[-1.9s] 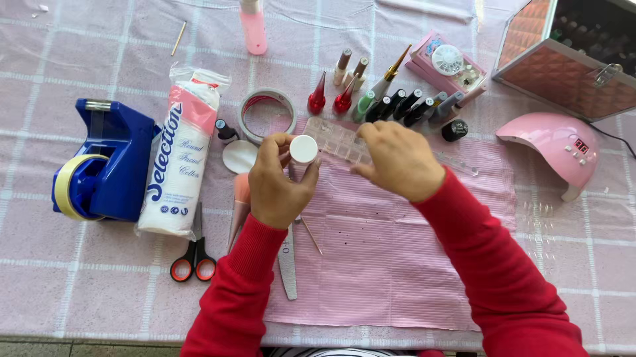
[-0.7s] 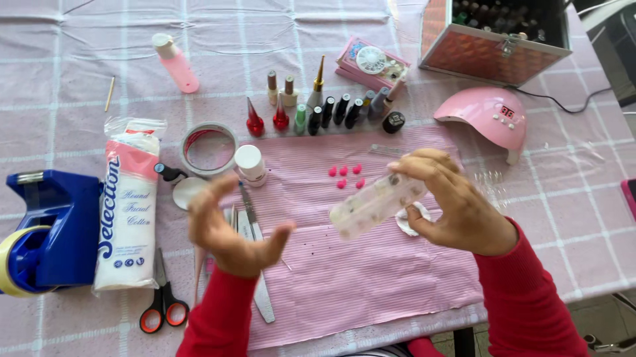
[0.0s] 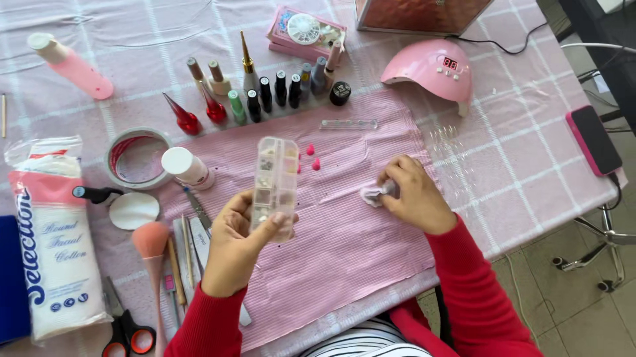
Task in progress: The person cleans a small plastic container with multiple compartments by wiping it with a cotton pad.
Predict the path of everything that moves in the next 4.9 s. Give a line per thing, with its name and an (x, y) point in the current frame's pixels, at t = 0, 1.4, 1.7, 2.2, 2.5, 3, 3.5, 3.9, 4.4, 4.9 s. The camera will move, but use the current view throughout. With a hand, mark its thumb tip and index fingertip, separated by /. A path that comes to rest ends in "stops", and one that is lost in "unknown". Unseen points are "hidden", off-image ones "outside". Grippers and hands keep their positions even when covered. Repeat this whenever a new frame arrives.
clear plastic compartment box: (275, 188) (283, 202) (271, 199) (279, 204) (270, 186) (263, 181) (271, 192) (273, 198) (267, 192) (268, 186)
crumpled white cotton pad: (377, 192) (280, 161) (269, 178) (280, 162) (298, 189) (257, 200) (268, 181) (279, 167) (269, 194) (264, 207)
left hand: (278, 212)/(272, 190) (295, 223)/(279, 185) (285, 220)/(273, 181) (292, 223)/(281, 182) (281, 216)/(260, 175) (278, 216)/(263, 177) (282, 214)/(266, 179) (283, 220)/(272, 183) (276, 217)/(271, 185) (276, 219)/(265, 182)
right hand: (374, 199)/(379, 179) (304, 175)/(287, 157) (291, 196)/(280, 184) (307, 175)/(302, 163) (314, 200)/(301, 188) (287, 208)/(280, 198) (295, 185)/(291, 189) (298, 177)/(296, 186) (296, 191)/(291, 194) (286, 210)/(293, 218)

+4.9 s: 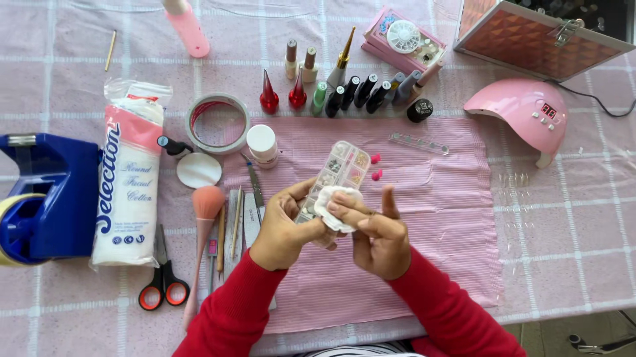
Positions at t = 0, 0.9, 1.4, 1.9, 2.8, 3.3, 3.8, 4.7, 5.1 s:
clear plastic compartment box: (335, 184) (334, 203) (342, 197) (303, 200) (332, 192) (339, 188) (344, 201) (336, 193) (339, 198)
crumpled white cotton pad: (337, 207) (348, 172) (403, 149) (409, 159) (356, 173) (340, 186) (355, 175) (341, 183) (358, 167)
left hand: (336, 219)/(331, 179) (339, 227)/(341, 184) (338, 233)/(339, 190) (328, 220)/(326, 174) (321, 196)/(323, 173) (332, 212)/(326, 166) (346, 221)/(343, 175) (336, 213)/(331, 166) (337, 217)/(334, 167)
right hand: (351, 214)/(356, 225) (356, 189)/(361, 189) (408, 165)/(430, 155) (422, 168)/(412, 147) (381, 199)/(374, 180) (356, 203)/(329, 191) (368, 191)/(378, 172) (363, 190)/(363, 182) (370, 188)/(372, 180)

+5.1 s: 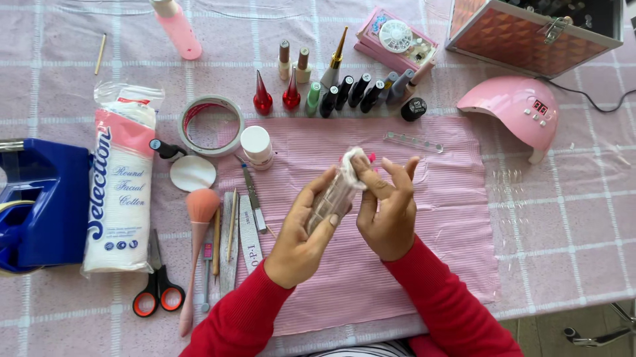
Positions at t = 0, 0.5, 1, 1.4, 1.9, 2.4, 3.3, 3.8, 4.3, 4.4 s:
clear plastic compartment box: (334, 197) (333, 183) (332, 197) (331, 196) (334, 191) (333, 193) (324, 183) (333, 193) (332, 199) (333, 187)
crumpled white cotton pad: (353, 166) (327, 199) (353, 171) (359, 173) (333, 200) (355, 174) (328, 201) (363, 170) (357, 166) (332, 194)
left hand: (333, 216)/(328, 166) (328, 214)/(323, 164) (331, 217)/(325, 167) (327, 213)/(327, 167) (327, 216)/(324, 167) (329, 214)/(327, 166) (313, 205)/(310, 160) (327, 213)/(326, 161) (331, 214)/(332, 165) (326, 212)/(326, 162)
right hand: (365, 186)/(367, 178) (337, 208)/(347, 199) (367, 182)/(370, 175) (365, 190)/(374, 192) (348, 197)/(349, 193) (362, 196)/(363, 200) (343, 206)/(348, 213) (367, 191)/(363, 195) (369, 182)/(373, 190) (344, 203)/(353, 209)

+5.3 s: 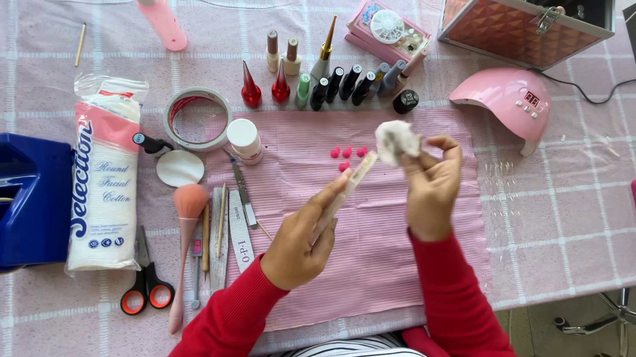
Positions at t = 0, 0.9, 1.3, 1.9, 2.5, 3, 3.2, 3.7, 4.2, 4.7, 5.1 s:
clear plastic compartment box: (344, 193) (332, 179) (318, 184) (316, 184) (327, 193) (311, 175) (328, 196) (327, 197) (303, 174) (317, 183) (315, 184)
crumpled white cotton pad: (396, 142) (405, 159) (369, 162) (330, 175) (345, 158) (316, 193) (343, 161) (343, 162) (304, 209) (312, 212) (309, 220)
left hand: (335, 221)/(345, 180) (329, 215)/(324, 166) (323, 201)/(318, 179) (321, 198)/(321, 182) (331, 203)/(332, 185) (296, 179)/(306, 169) (318, 192)/(330, 185) (313, 192)/(326, 185) (282, 178)/(300, 179) (296, 182)/(311, 183) (295, 182)/(310, 183)
right hand: (402, 155)/(430, 145) (419, 168)/(414, 142) (387, 177)/(387, 158) (349, 195)/(327, 181) (361, 174)/(348, 158) (332, 212)/(309, 201) (360, 182)/(341, 167) (360, 179)/(343, 165) (329, 231)/(303, 215) (325, 229)/(302, 221) (327, 244)/(294, 230)

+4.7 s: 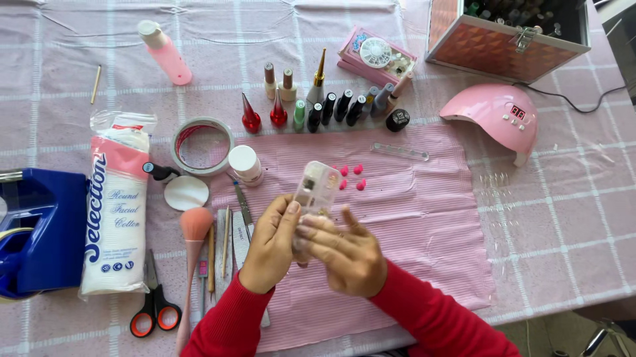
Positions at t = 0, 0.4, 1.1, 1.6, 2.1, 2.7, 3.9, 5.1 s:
clear plastic compartment box: (314, 203) (312, 204) (326, 218) (320, 221) (324, 217) (312, 211) (305, 203) (302, 191)
crumpled white cotton pad: (309, 231) (306, 240) (346, 177) (335, 188) (352, 174) (387, 169) (322, 224) (325, 210)
left hand: (294, 203)/(308, 203) (293, 204)/(308, 204) (344, 264)/(328, 214) (326, 247)/(319, 211) (329, 249)/(323, 213) (327, 246)/(316, 206) (315, 218)/(311, 206) (317, 222)/(305, 196)
right hand: (323, 248)/(300, 241) (324, 262)/(292, 249) (361, 197)/(342, 190) (349, 214)/(326, 206) (377, 188)/(354, 178) (404, 178)/(401, 155) (327, 241)/(329, 228) (345, 231)/(332, 216)

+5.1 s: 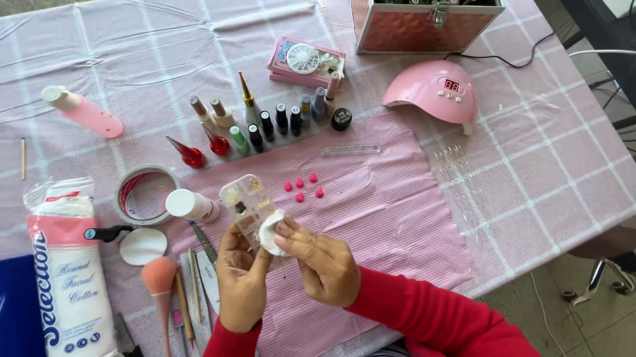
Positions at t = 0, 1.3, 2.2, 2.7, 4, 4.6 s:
clear plastic compartment box: (252, 215) (242, 238) (280, 247) (275, 246) (258, 217) (272, 224)
crumpled white cotton pad: (273, 232) (333, 178) (280, 206) (274, 206) (260, 232) (274, 207)
left hand: (274, 243)/(258, 219) (262, 248)/(243, 224) (289, 247)/(284, 225) (291, 259)/(282, 243) (256, 243)/(246, 226) (267, 249)/(260, 229)
right hand: (300, 246)/(280, 237) (352, 182)/(338, 166) (301, 223)/(279, 213) (296, 232)/(272, 222) (279, 261)/(253, 253) (298, 231)/(272, 222)

